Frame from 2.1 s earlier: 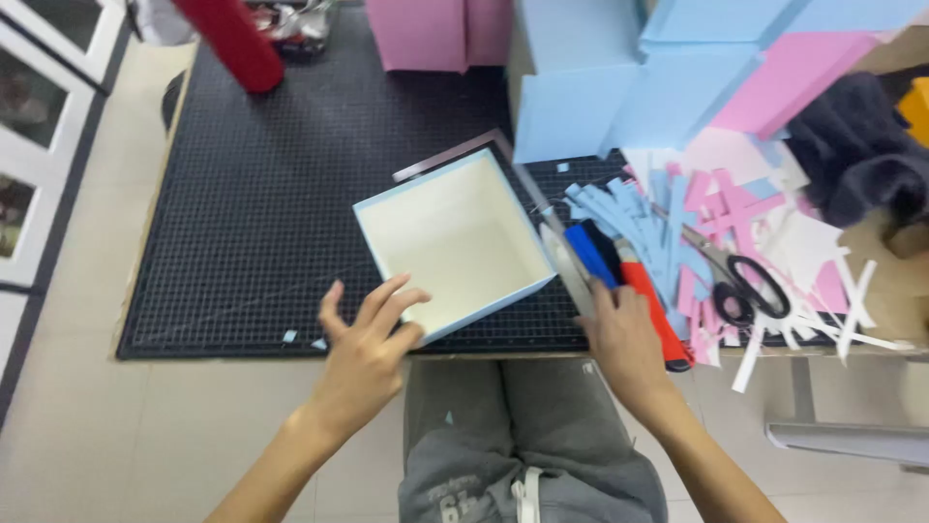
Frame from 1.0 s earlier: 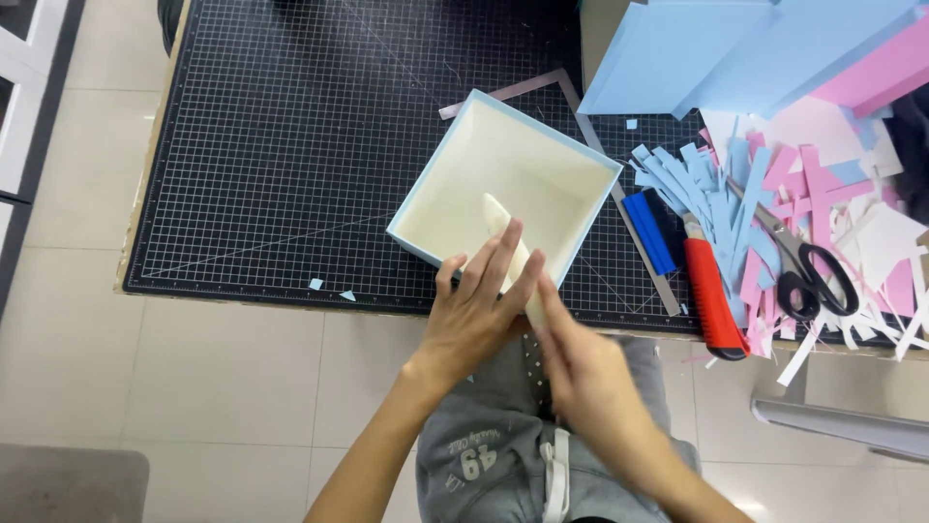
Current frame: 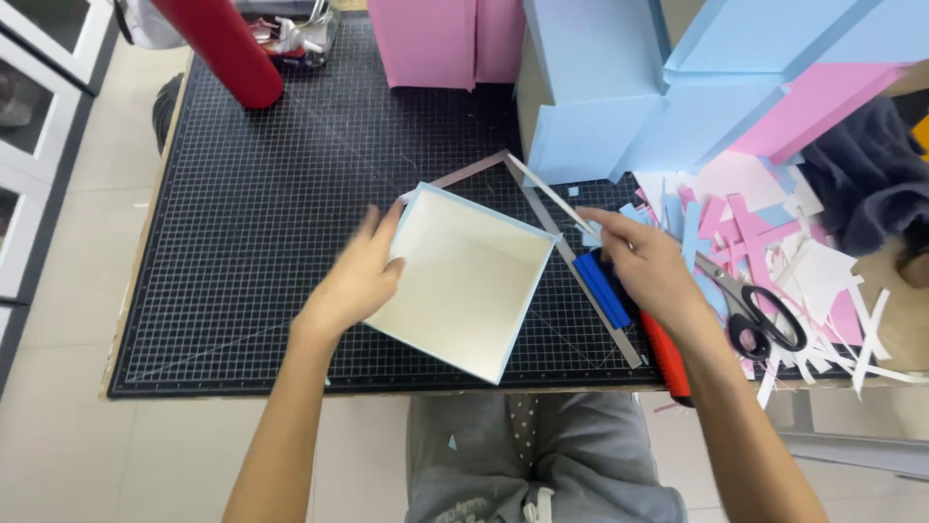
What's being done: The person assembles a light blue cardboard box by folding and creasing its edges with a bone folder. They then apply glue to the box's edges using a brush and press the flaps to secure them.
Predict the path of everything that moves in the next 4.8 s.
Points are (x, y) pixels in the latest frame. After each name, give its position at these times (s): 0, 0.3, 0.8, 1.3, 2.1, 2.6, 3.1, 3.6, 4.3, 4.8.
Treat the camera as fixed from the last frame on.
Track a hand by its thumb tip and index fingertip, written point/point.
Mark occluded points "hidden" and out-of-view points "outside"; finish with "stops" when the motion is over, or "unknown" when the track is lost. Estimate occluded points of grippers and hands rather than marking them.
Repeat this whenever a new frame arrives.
light blue box with folded edges: (457, 282) (460, 281) (460, 279) (461, 275) (460, 275) (466, 279) (458, 259) (457, 255) (436, 263) (432, 253)
white bone folder: (569, 212) (567, 219) (575, 221) (550, 216) (486, 413) (509, 402) (608, 282) (557, 283) (570, 336) (565, 316)
left hand: (394, 265)/(397, 199) (390, 267)/(407, 203) (395, 265)/(411, 198) (396, 262)/(411, 198) (381, 270)/(404, 199) (384, 274)/(418, 202) (404, 279)/(381, 212) (396, 304)/(369, 218) (515, 276)/(473, 179) (501, 268)/(469, 178)
right hand: (608, 235)/(578, 211) (606, 260)/(574, 223) (581, 266)/(581, 226) (587, 237)/(559, 222) (561, 421)/(510, 422) (555, 410)/(515, 406) (591, 344)/(609, 300) (540, 336)/(567, 294) (556, 345)/(543, 315) (558, 318)/(535, 279)

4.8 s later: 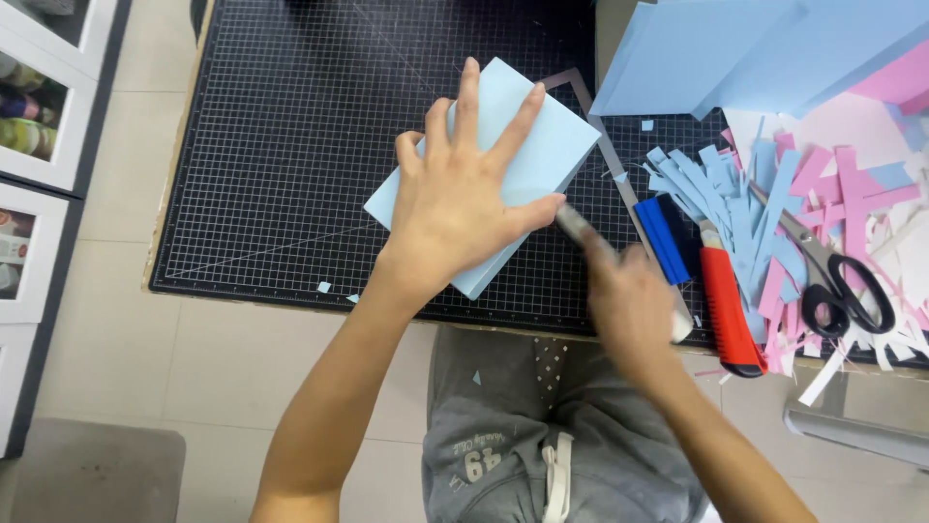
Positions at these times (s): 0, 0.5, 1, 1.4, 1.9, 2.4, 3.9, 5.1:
light blue box with folded edges: (483, 177) (483, 174) (481, 171) (481, 172) (487, 169) (495, 166) (504, 157) (499, 163)
white bone folder: (617, 267) (610, 273) (566, 311) (602, 244) (571, 305) (590, 297) (581, 314) (580, 301)
right hand: (608, 268)/(589, 223) (597, 277)/(570, 232) (551, 314)/(520, 269) (576, 230)/(563, 202) (568, 310)/(526, 267) (571, 299)/(567, 297) (550, 314)/(531, 289) (554, 304)/(537, 267)

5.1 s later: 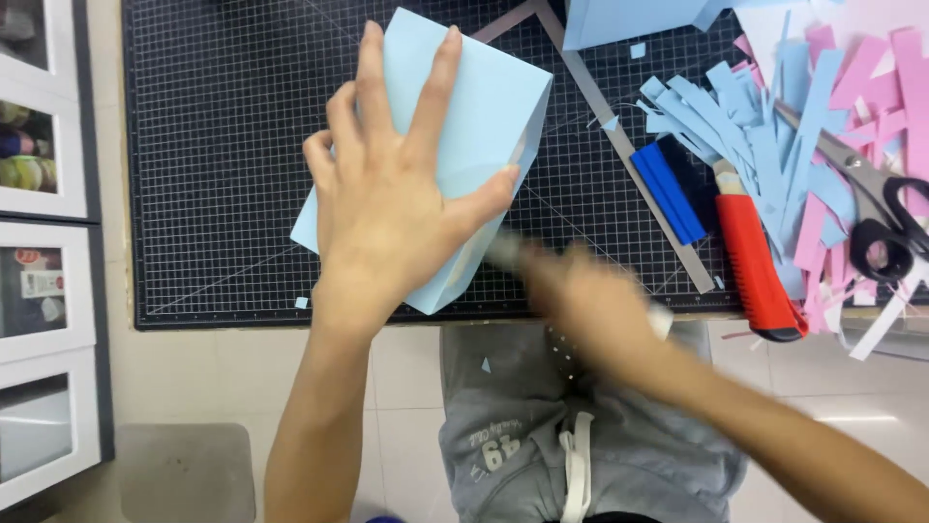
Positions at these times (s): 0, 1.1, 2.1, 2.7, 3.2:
light blue box with folded edges: (428, 160) (420, 164) (438, 197) (440, 190) (413, 208)
white bone folder: (573, 283) (546, 296) (592, 244) (552, 326) (566, 306)
left hand: (510, 178)/(452, 41) (513, 172)/(425, 43) (490, 323)/(331, 284) (494, 315)/(333, 273) (456, 309)/(305, 272)
right hand: (544, 290)/(521, 251) (521, 317)/(511, 295) (559, 261)/(554, 241) (520, 341)/(513, 317) (549, 322)/(526, 307)

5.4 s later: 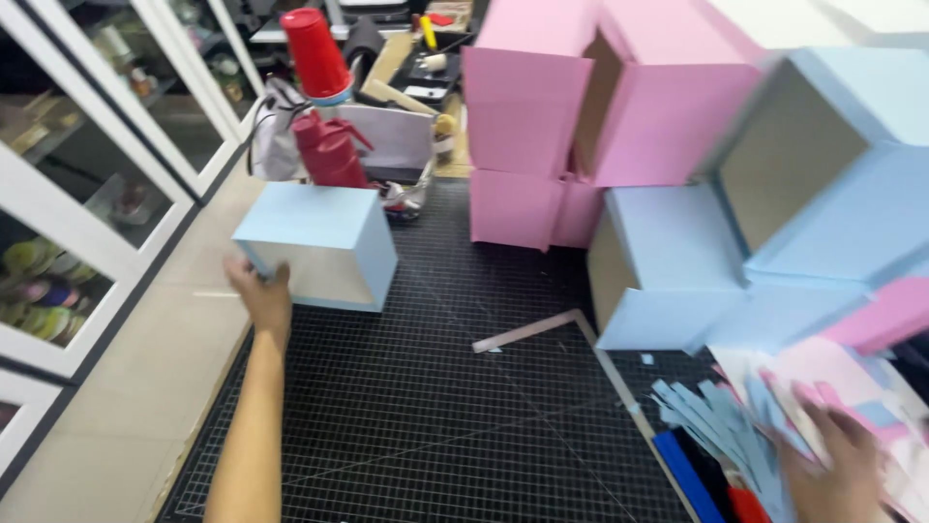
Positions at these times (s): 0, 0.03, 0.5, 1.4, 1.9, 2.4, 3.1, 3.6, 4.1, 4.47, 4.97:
light blue box with loose flaps: (665, 266) (665, 266) (669, 263) (608, 513) (593, 518) (591, 502) (582, 504) (581, 506) (592, 512) (589, 521) outside
white bone folder: (801, 424) (793, 414) (858, 486) (858, 486) (858, 486) (858, 486) (858, 486) (858, 486) (818, 494) (775, 451) (775, 451)
black-handled scissors: (860, 515) (860, 515) (860, 515) (860, 515) (860, 515) (860, 515) (860, 515) (860, 515) (860, 515) outside outside
left hand: (283, 261)/(244, 245) (286, 271)/(236, 256) (410, 381)/(366, 344) (579, 494)/(588, 425) (524, 510)/(486, 428) (543, 486)/(591, 428) (637, 430)/(587, 419) (581, 434)/(611, 359) (524, 420)/(505, 378) (530, 421)/(503, 385) (533, 421)/(538, 413)
right hand: (786, 431)/(799, 387) (755, 418)/(788, 374) (628, 315)/(719, 305) (629, 492)/(633, 422) (658, 509)/(673, 413) outside/(589, 515) outside outside outside outside/(874, 516) outside

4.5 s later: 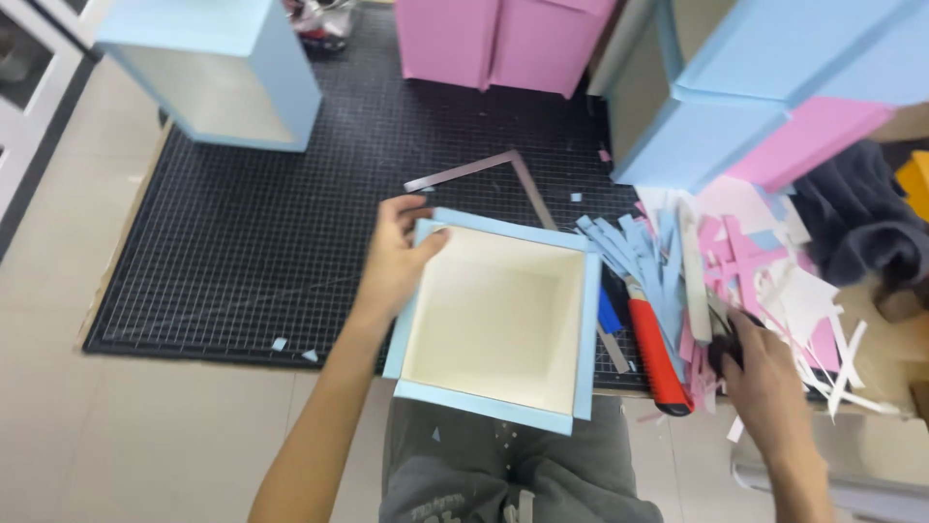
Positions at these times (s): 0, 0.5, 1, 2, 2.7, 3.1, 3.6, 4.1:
light blue box with loose flaps: (496, 320) (497, 324) (494, 324) (504, 322) (498, 320) (509, 348) (504, 276) (494, 276)
black-handled scissors: (724, 327) (763, 295) (548, 253) (607, 218) (767, 311) stops
left hand: (445, 234)/(421, 204) (441, 223)/(448, 217) (437, 209)/(444, 216) (394, 192)/(406, 188) (395, 273)/(447, 267) (404, 324)/(429, 268) (458, 253)/(468, 210) (468, 263)/(441, 193)
right hand: (728, 362)/(732, 310) (799, 383)/(795, 297) (598, 289)/(563, 260) (649, 269)/(626, 225) (582, 350)/(575, 354) (564, 313)/(547, 306) (563, 253)/(558, 211) (540, 272)/(569, 199)

